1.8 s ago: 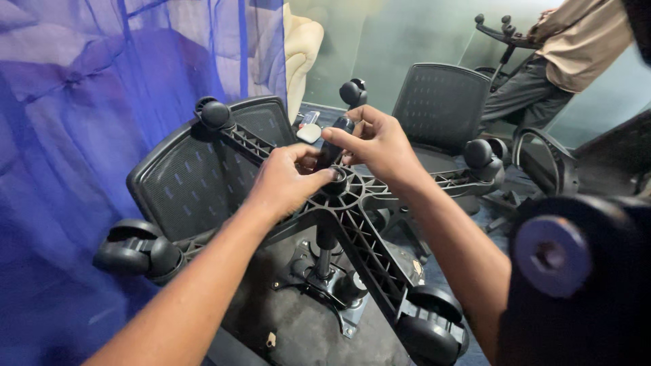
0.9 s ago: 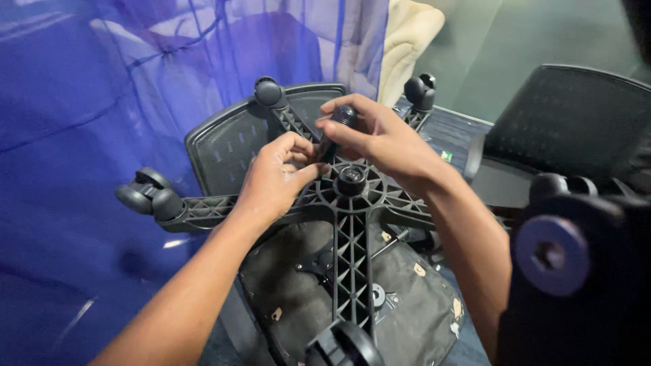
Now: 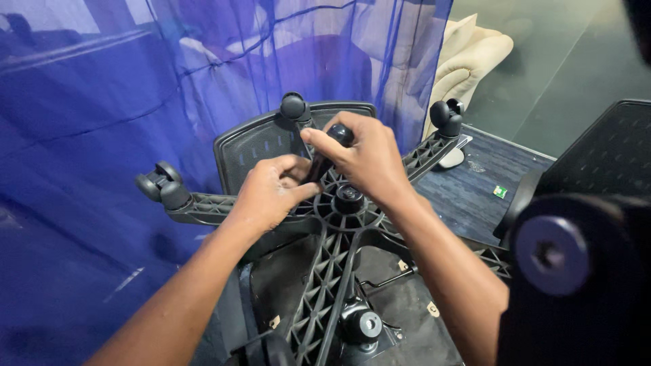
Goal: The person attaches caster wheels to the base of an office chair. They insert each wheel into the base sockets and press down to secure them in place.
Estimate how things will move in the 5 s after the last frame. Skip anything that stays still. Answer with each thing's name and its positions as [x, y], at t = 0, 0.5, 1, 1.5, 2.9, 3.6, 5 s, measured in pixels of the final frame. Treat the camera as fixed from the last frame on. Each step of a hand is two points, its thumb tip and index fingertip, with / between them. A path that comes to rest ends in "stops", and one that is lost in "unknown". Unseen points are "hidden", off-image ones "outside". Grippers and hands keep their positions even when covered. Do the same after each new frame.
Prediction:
right hand: [313, 138]/[329, 139] [323, 153]/[336, 153] [334, 153]/[345, 139] [329, 154]/[343, 138] [332, 159]/[327, 129] [326, 159]/[326, 143] [315, 155]/[326, 144]

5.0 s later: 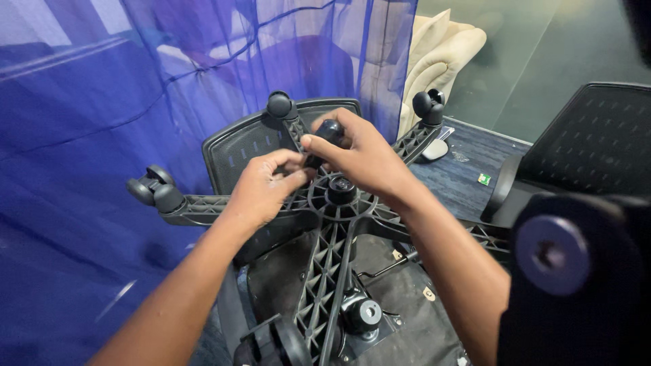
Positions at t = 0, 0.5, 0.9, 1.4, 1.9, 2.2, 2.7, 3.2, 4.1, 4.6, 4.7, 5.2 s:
black-handled screwdriver: [322, 144] [320, 144] [321, 145] [323, 143] [324, 146] [327, 147] [332, 144] [293, 152] [263, 188] [267, 184] [260, 192] [259, 178]
black five-star chair base with casters: [341, 197] [341, 197] [341, 197] [341, 197] [341, 197] [341, 197] [349, 197] [336, 201] [326, 205] [335, 207] [337, 199] [337, 199]
left hand: [308, 174]/[309, 164] [311, 174]/[306, 169] [310, 174]/[310, 163] [309, 172]/[308, 163] [310, 173]/[315, 163] [311, 177]/[310, 161] [317, 176]/[312, 157] [275, 173]/[273, 153] [246, 201]/[239, 180] [252, 202]/[254, 175] [247, 206]/[252, 183] [242, 191]/[242, 171]
right hand: [303, 141]/[313, 132] [302, 133]/[321, 142] [307, 134]/[311, 124] [318, 139]/[311, 121] [325, 142]/[317, 123] [309, 139]/[320, 139] [319, 138]/[331, 134] [303, 146]/[298, 133] [276, 166]/[284, 187] [275, 165]/[286, 193] [255, 173]/[269, 180] [257, 160]/[267, 179]

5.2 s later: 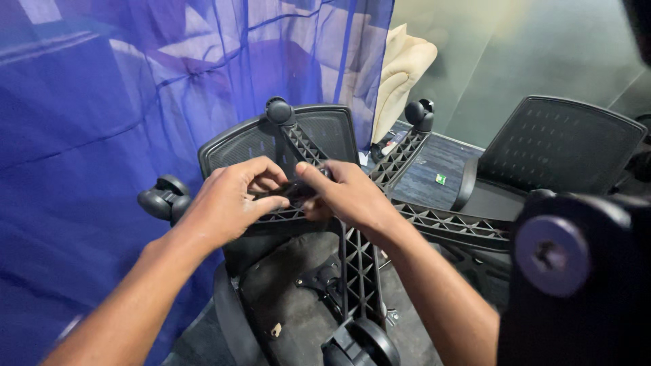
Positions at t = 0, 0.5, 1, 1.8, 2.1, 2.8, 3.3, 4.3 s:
black-handled screwdriver: [299, 188] [294, 190] [295, 186] [292, 182] [305, 172] [300, 175] [292, 177] [295, 178]
right hand: [301, 171]/[304, 189] [302, 170]/[306, 181] [303, 169]/[306, 179] [300, 169]/[301, 172] [301, 172]/[300, 154] [305, 163]/[314, 179] [299, 164]/[308, 180] [300, 164]/[307, 177]

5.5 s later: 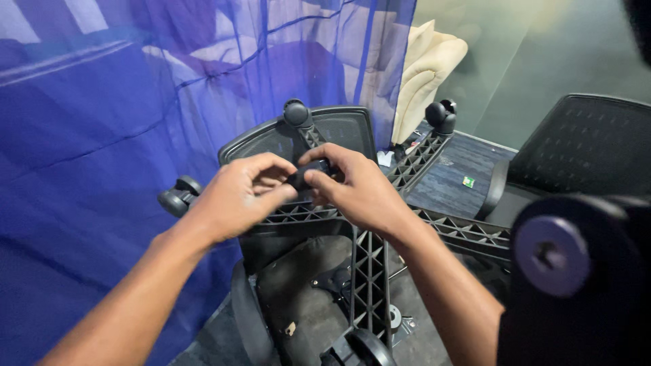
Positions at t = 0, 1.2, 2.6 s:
right hand: [304, 171]/[299, 166] [300, 168]/[309, 156] [294, 166]/[303, 157]

